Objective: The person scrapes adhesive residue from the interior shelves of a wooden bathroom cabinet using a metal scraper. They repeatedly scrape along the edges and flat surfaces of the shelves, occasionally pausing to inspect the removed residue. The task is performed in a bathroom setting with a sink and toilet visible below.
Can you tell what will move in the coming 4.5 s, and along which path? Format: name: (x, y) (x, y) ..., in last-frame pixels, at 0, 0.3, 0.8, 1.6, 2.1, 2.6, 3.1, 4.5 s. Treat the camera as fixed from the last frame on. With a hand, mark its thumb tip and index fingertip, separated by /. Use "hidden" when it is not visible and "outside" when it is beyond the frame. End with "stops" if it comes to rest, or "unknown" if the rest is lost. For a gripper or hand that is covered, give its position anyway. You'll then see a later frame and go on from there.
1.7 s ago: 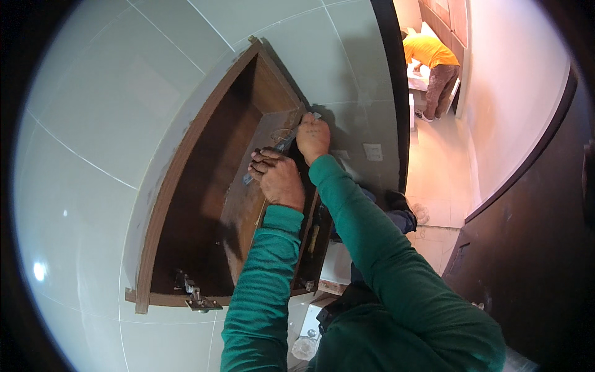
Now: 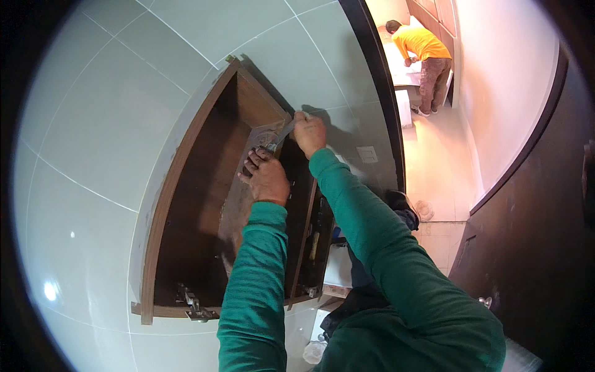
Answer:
steel ruler used as scraper: (278, 139) (281, 136) (285, 130) (309, 308) (320, 326) (322, 329) hidden (288, 236)
stringy clump of adhesive residue: (268, 138) (268, 138) (268, 138) (290, 104) (302, 87) (294, 76) hidden hidden
left hand: (279, 177)/(255, 150) (280, 170)/(259, 143) (282, 161)/(264, 140) (307, 327)/(307, 326) (320, 344)/(323, 345) (319, 345)/(325, 345) (327, 334)/(325, 324) (317, 276)/(323, 261)
right hand: (300, 109)/(298, 123) (300, 105)/(299, 118) (298, 101)/(299, 106) (277, 124)/(283, 115) (299, 98)/(297, 102) (302, 83)/(302, 88) (405, 190)/(413, 193) (283, 224)/(277, 215)

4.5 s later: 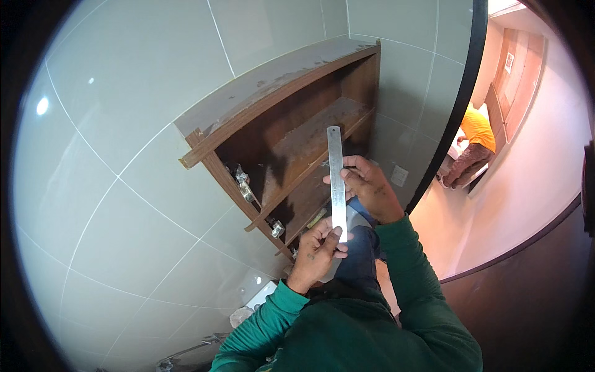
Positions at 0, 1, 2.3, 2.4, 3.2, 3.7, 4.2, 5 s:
steel ruler used as scraper: (337, 184) (335, 157) (338, 164) (337, 162) (317, 169) (327, 173) (315, 177) (312, 182)
left hand: (339, 228)/(344, 222) (344, 180)/(351, 181) (347, 171)/(357, 174) (345, 171)/(355, 174) (313, 176)/(322, 185) (330, 180)/(341, 189) (311, 188)/(319, 198) (314, 202)/(327, 217)
right hand: (344, 170)/(338, 164) (319, 118)/(322, 114) (308, 120)/(314, 123) (308, 121)/(314, 123) (307, 128)/(309, 128) (299, 129)/(307, 134) (299, 133)/(307, 136) (300, 135)/(305, 137)

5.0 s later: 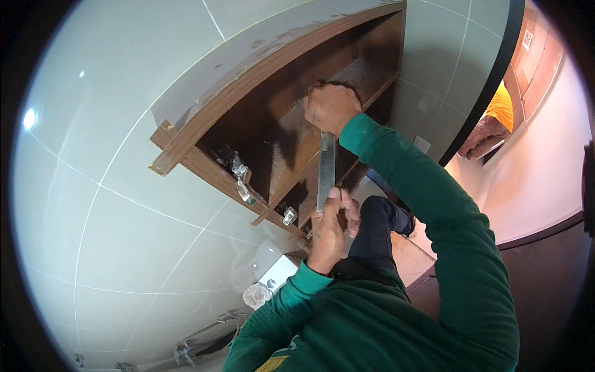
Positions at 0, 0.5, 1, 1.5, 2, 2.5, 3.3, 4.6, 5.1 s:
steel ruler used as scraper: (327, 160) (326, 162) (322, 161) (343, 160) (352, 147) (345, 160) (415, 86) (341, 33) (290, 66)
left hand: (331, 188)/(346, 203) (320, 194)/(330, 212) (323, 192)/(337, 204) (368, 191)/(373, 210) (371, 203)/(372, 175) (364, 188)/(358, 185) (221, 125)/(214, 88) (265, 25)/outside (219, 73)/(233, 59)
right hand: (311, 104)/(316, 105) (309, 102)/(321, 101) (308, 94)/(322, 90) (359, 141)/(357, 159) (366, 155)/(364, 163) (350, 165)/(356, 171) (453, 133)/(431, 123) (406, 69)/(409, 92) (360, 83)/(373, 76)

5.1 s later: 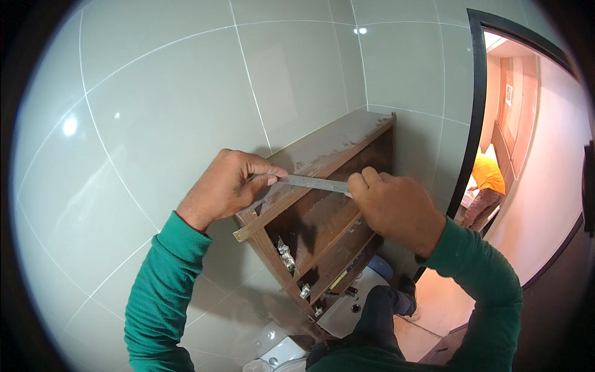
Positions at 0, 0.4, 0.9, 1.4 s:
right hand: (359, 195)/(367, 190) (367, 203)/(368, 193) (363, 203)/(364, 194) (366, 182)/(364, 179)

